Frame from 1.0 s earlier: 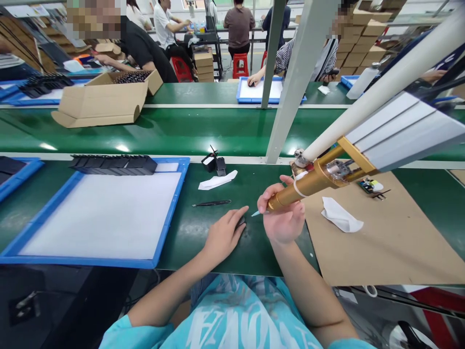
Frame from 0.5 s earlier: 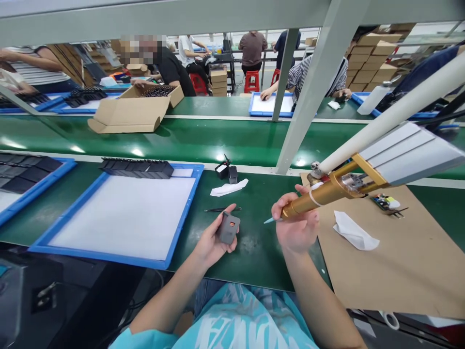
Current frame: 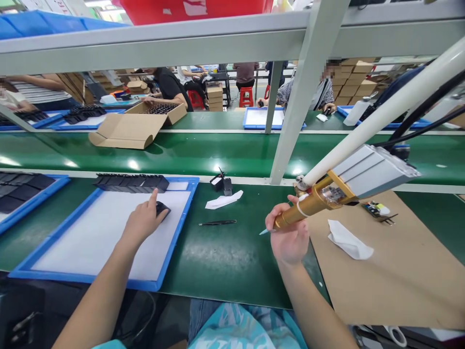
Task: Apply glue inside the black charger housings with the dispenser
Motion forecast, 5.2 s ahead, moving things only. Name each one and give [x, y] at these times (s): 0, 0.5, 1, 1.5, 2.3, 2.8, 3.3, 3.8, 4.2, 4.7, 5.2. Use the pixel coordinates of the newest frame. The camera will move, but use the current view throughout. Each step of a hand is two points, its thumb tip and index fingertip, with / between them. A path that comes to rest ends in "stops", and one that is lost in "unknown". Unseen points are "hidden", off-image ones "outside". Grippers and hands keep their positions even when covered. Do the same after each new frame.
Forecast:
gold glue dispenser: [318, 198] [319, 196] [320, 199] [318, 201] [319, 205] [317, 206] [317, 208] [319, 204] [319, 203] [320, 203] [320, 199]
black charger housing: [217, 182] [217, 175] [232, 242] [231, 245] [245, 245] [250, 243] [257, 245] [241, 246] [243, 243] [244, 246] [249, 250]
left hand: [167, 205]/[156, 189] [218, 182]/[216, 164] [231, 251]/[233, 225] [235, 250]/[233, 235] [251, 252]/[247, 239] [253, 250]/[250, 236] [264, 251]/[259, 237] [248, 254]/[245, 235] [251, 238]/[254, 234] [250, 248]/[253, 242] [251, 252]/[252, 240]
right hand: [305, 219]/[290, 202] [305, 218]/[290, 201] [302, 219]/[289, 201] [301, 222]/[286, 204] [295, 228]/[281, 217] [296, 230]/[280, 206] [295, 233]/[280, 216] [304, 231]/[283, 207] [304, 228]/[284, 206] [303, 226]/[288, 205] [304, 224]/[287, 202]

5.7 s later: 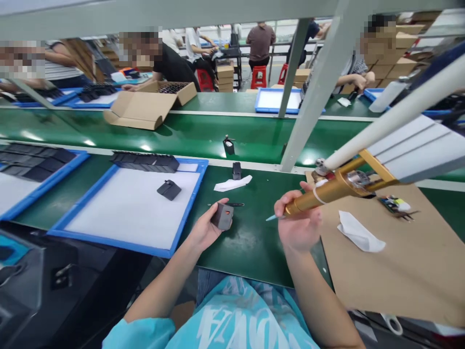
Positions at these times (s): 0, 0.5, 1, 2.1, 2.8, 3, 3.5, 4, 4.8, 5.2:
black charger housing: [223, 216] [176, 188] [167, 163] [167, 181] stops
black charger housing: [229, 146] [229, 146] [229, 146] [255, 174] [255, 178] stops
black charger housing: [258, 140] [258, 140] [258, 140] [258, 140] [249, 132] [243, 198] [238, 226] [240, 227] [251, 229] [253, 227]
left hand: [217, 202]/[228, 200] [184, 190]/[180, 180] [179, 163]/[166, 149] [256, 187]/[263, 167] [234, 154]/[229, 139] [235, 214]/[236, 188] [243, 224]/[248, 216] [241, 234]/[241, 215] [254, 236]/[252, 222] [255, 236]/[253, 221]
right hand: [321, 209]/[302, 186] [320, 208]/[302, 185] [318, 209]/[307, 182] [319, 208]/[304, 190] [318, 208]/[302, 195] [317, 209]/[301, 198] [316, 208]/[303, 187] [316, 207]/[302, 188] [302, 215]/[291, 193] [305, 213]/[294, 202]

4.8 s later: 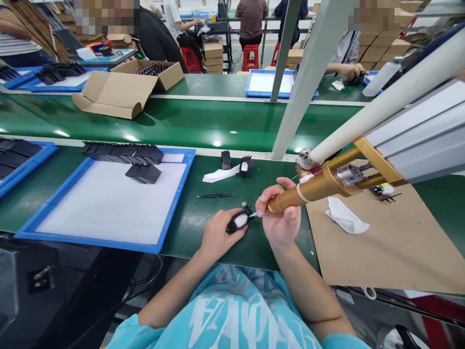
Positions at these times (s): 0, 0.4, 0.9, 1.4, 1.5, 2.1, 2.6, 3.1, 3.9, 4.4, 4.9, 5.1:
gold glue dispenser: [324, 181] [326, 180] [327, 183] [328, 183] [329, 182] [327, 179] [329, 173] [329, 173] [325, 177] stops
black charger housing: [239, 221] [240, 220] [242, 218] [253, 219] [253, 219] [237, 219] [241, 216] [249, 218] [170, 202] [155, 168] [159, 170] [159, 170]
black charger housing: [226, 160] [226, 160] [226, 160] [226, 160] [226, 160] [226, 160] [226, 160] [226, 160] [226, 160] [226, 160] [220, 165] [224, 207]
left hand: [244, 227]/[242, 212] [245, 227]/[243, 212] [247, 225]/[244, 209] [259, 224]/[255, 211] [258, 224]/[254, 211] [242, 226]/[240, 212] [249, 218]/[250, 209] [251, 222]/[250, 212] [182, 194]/[181, 184] [177, 166]/[170, 153] [224, 176]/[221, 158] [226, 221]/[230, 196]
right hand: [290, 206]/[279, 182] [294, 204]/[283, 191] [299, 206]/[282, 179] [297, 208]/[280, 190] [297, 208]/[281, 192] [307, 205]/[284, 179] [310, 200]/[292, 180] [307, 198]/[291, 180] [307, 197]/[294, 174] [304, 198]/[294, 174] [303, 197]/[293, 175] [303, 198]/[291, 183]

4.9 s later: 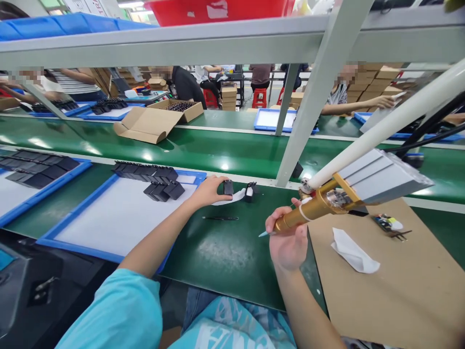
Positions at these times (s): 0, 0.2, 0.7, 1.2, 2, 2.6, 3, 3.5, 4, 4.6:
black charger housing: [228, 188] [229, 229] [234, 238] [237, 240] [246, 240] [246, 241] [253, 243] [256, 243] [247, 239] [248, 240]
left hand: [231, 198]/[229, 181] [230, 244]/[235, 218] [233, 242]/[235, 220] [245, 247]/[241, 231] [254, 245]/[246, 234] [251, 247]/[247, 234] [258, 249]/[256, 237] [264, 249]/[262, 232] [249, 232]/[254, 224] [253, 240]/[257, 235]
right hand: [302, 223]/[293, 203] [302, 224]/[292, 210] [303, 224]/[292, 205] [299, 225]/[290, 205] [294, 230]/[282, 205] [298, 229]/[284, 207] [295, 231]/[283, 206] [295, 233]/[283, 211] [308, 227]/[290, 206] [311, 220]/[294, 203]

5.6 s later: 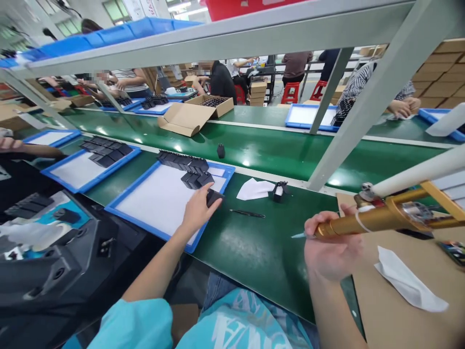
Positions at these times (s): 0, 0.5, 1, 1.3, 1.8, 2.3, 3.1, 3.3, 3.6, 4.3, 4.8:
black charger housing: [214, 198] [210, 185] stops
black charger housing: [221, 151] [221, 151] [213, 140] [249, 146] [268, 241] [272, 242] [276, 248] [274, 243] [277, 241] [278, 240] [287, 246]
left hand: [220, 199]/[214, 184] [216, 162]/[211, 151] [222, 147]/[218, 141] [237, 158]/[240, 148] [266, 245]/[271, 231] [268, 245]/[272, 226] [275, 259]/[273, 237] [273, 250]/[271, 234] [276, 250]/[275, 234] [276, 248]/[276, 231] [290, 255]/[291, 240]
right hand: [362, 234]/[343, 207] [366, 238]/[343, 206] [371, 238]/[342, 214] [369, 237]/[339, 217] [360, 235]/[340, 214] [357, 234]/[342, 213] [346, 240]/[330, 207] [344, 240]/[328, 207] [341, 240]/[326, 210] [347, 242]/[328, 208] [343, 242]/[325, 214]

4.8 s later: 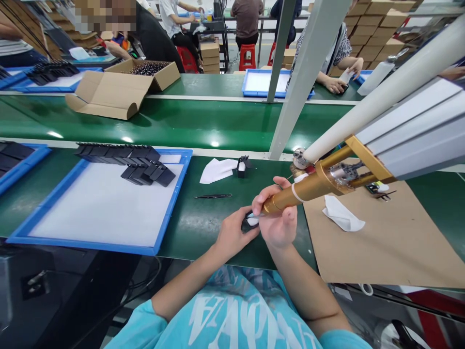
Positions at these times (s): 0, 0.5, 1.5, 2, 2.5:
gold glue dispenser: [320, 180] [321, 178] [322, 173] [324, 172] [320, 178]
black charger housing: [250, 220] [249, 218] [241, 218] [240, 216] [138, 198]
left hand: [257, 225]/[256, 212] [254, 224]/[251, 209] [248, 219]/[250, 214] [244, 222]/[244, 203] [148, 196]/[138, 187]
right hand: [291, 207]/[277, 182] [296, 208]/[278, 184] [304, 198]/[290, 183] [305, 198]/[292, 180] [307, 197]/[294, 169]

